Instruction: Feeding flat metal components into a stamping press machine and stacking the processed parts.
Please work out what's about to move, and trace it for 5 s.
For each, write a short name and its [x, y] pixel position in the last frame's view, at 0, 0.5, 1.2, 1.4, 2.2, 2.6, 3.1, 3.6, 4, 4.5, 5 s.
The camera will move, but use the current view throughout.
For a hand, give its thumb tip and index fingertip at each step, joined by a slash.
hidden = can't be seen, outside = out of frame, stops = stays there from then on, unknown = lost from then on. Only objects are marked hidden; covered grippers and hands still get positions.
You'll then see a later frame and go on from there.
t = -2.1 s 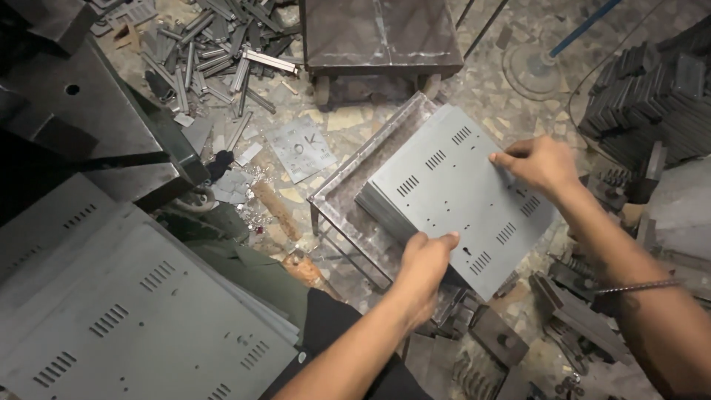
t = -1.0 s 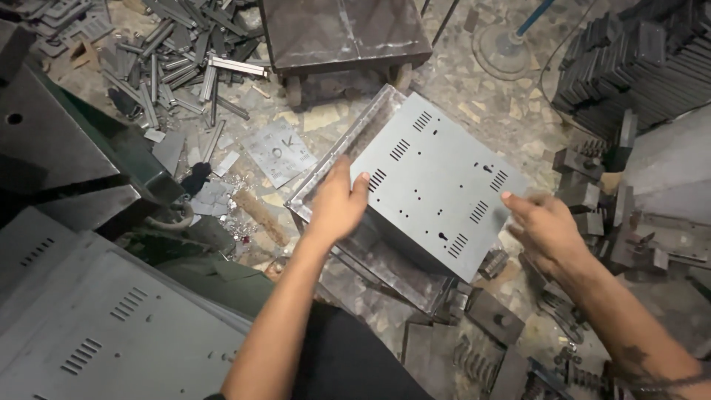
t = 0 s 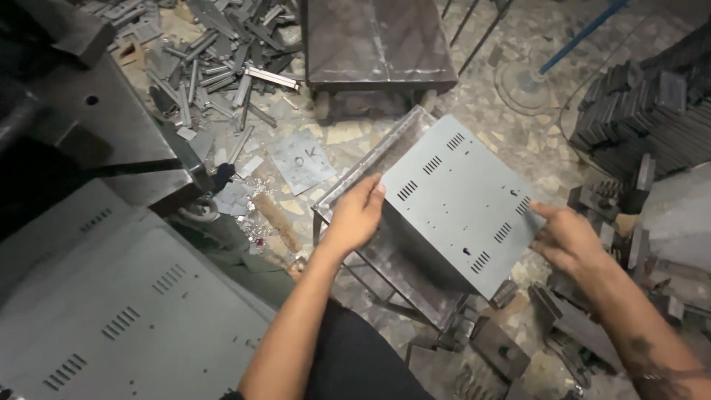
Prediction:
bundle of grey slotted metal plates: [464, 204] [459, 206] [461, 201] [465, 202] [459, 208] [471, 208] [472, 205] [469, 203] [466, 188] [457, 193] [445, 201]
left hand: [379, 191]/[377, 179] [375, 205]/[372, 180] [382, 206]/[367, 169] [388, 214]/[385, 210] [388, 202]/[361, 183] [393, 186]/[385, 191] [395, 181]/[385, 179] [398, 180]/[387, 179] [382, 153]/[373, 153] [383, 168]/[372, 165] [424, 232]/[422, 245]
right hand: [537, 206]/[528, 207] [518, 229]/[510, 237] [525, 194]/[551, 193] [496, 144]/[514, 132] [507, 155]/[531, 150] [524, 251]/[506, 249] [532, 243]/[513, 251] [504, 244]/[494, 256] [516, 253]/[485, 248] [492, 245]/[462, 244] [448, 151]/[461, 158]

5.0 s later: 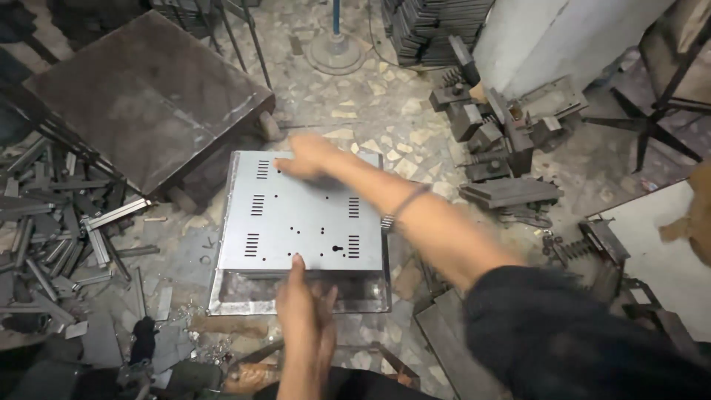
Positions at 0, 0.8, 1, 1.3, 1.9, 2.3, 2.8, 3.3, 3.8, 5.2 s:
left hand: [294, 260]/[309, 265] [259, 312]/[228, 296] outside outside outside outside outside outside outside outside
right hand: [279, 164]/[299, 156] [184, 257]/[180, 217] outside outside outside outside outside outside outside outside

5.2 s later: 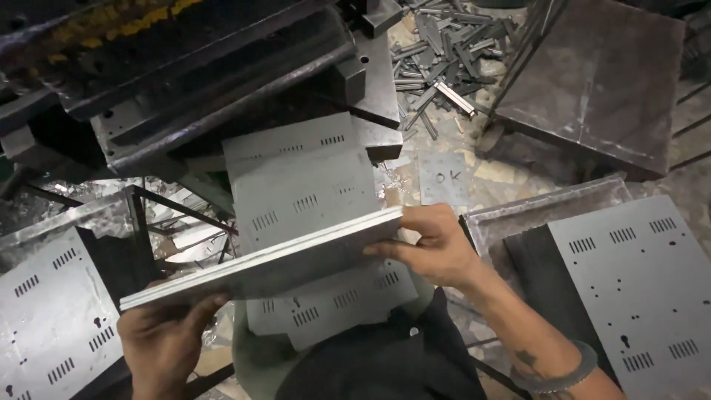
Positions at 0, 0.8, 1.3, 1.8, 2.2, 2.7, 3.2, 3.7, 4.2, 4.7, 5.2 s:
bundle of grey slotted metal plates: [272, 267] [265, 229] [329, 217] [696, 288] [684, 312] [668, 310] [691, 310] [709, 303] [690, 305] [697, 309] [694, 300]
left hand: [223, 300]/[209, 292] [210, 255]/[202, 233] [262, 246]/[249, 255] [583, 278]/[572, 284] [595, 293]/[569, 281] [616, 314]/[608, 326] [584, 228]/[566, 213] [577, 237]/[571, 232] [549, 261]/[571, 232] [557, 266]/[572, 230] [558, 257]/[559, 231]
right hand: [378, 255]/[365, 234] [375, 213]/[367, 192] [417, 199]/[422, 198] outside outside [681, 277]/[705, 288] outside outside outside outside outside

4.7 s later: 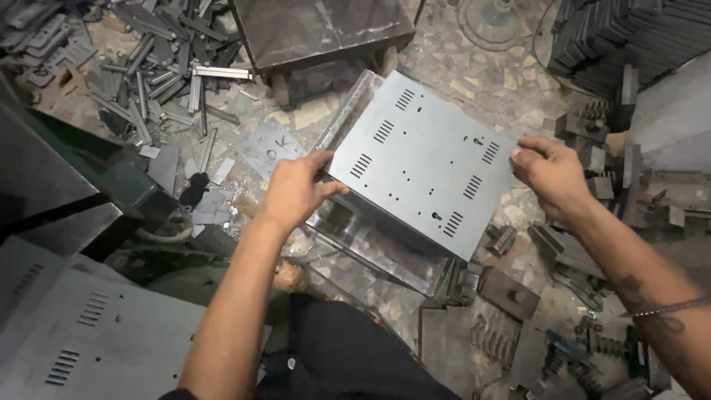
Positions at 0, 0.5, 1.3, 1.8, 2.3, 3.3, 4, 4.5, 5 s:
bundle of grey slotted metal plates: [424, 164] [416, 160] outside stops
bundle of grey slotted metal plates: [106, 356] [106, 356] [106, 356] [132, 396] [144, 369] outside outside outside outside
left hand: [345, 195]/[333, 154] [339, 188]/[326, 163] [207, 324]/[201, 295] outside outside outside outside outside outside
right hand: [519, 155]/[517, 144] [495, 155]/[509, 142] [293, 256]/[278, 233] [81, 314]/[79, 300] [85, 302]/[87, 285] [89, 385]/[81, 322] outside outside outside

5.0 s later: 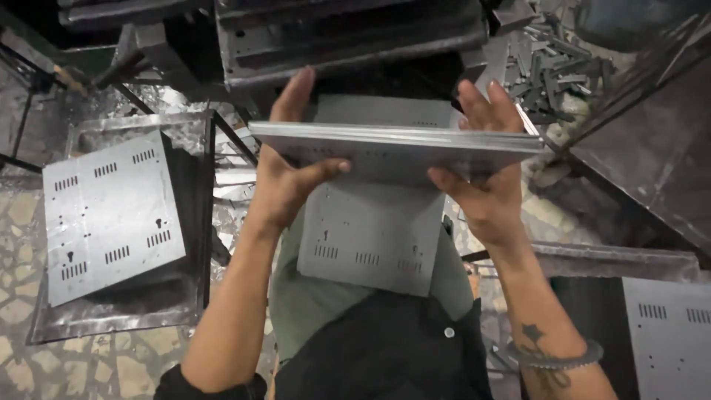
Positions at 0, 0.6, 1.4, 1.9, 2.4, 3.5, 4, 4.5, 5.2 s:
bundle of grey slotted metal plates: [391, 153] [396, 164] outside outside outside outside outside outside outside
left hand: [349, 178]/[305, 77] [345, 181]/[329, 173] outside outside [667, 299]/[644, 259] [679, 316]/[602, 299] outside outside outside
right hand: [430, 179]/[489, 92] [456, 189]/[458, 185] outside outside outside outside outside outside outside

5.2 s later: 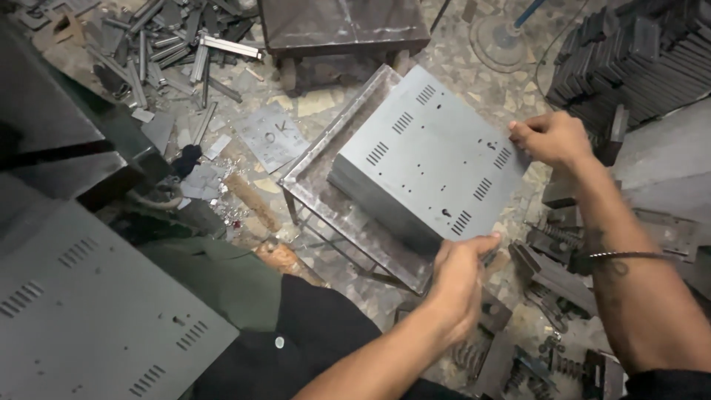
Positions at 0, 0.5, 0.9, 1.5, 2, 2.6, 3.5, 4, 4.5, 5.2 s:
bundle of grey slotted metal plates: [435, 159] [432, 166] [428, 165] [99, 357] stops
bundle of grey slotted metal plates: [89, 322] [89, 322] [89, 322] [89, 322] [89, 322] [103, 325] outside [51, 389] outside [42, 315]
left hand: [488, 241]/[487, 237] [472, 243]/[470, 249] [477, 240]/[473, 232] [290, 148]/[300, 137] outside outside outside outside outside outside
right hand: [515, 128]/[519, 138] [510, 125]/[524, 138] [503, 125]/[518, 139] [403, 119]/[412, 86] [339, 155]/[345, 137] [64, 242]/[77, 220] [96, 351]/[69, 295] [128, 325]/[107, 303] [7, 342]/outside [131, 259]/[116, 246]

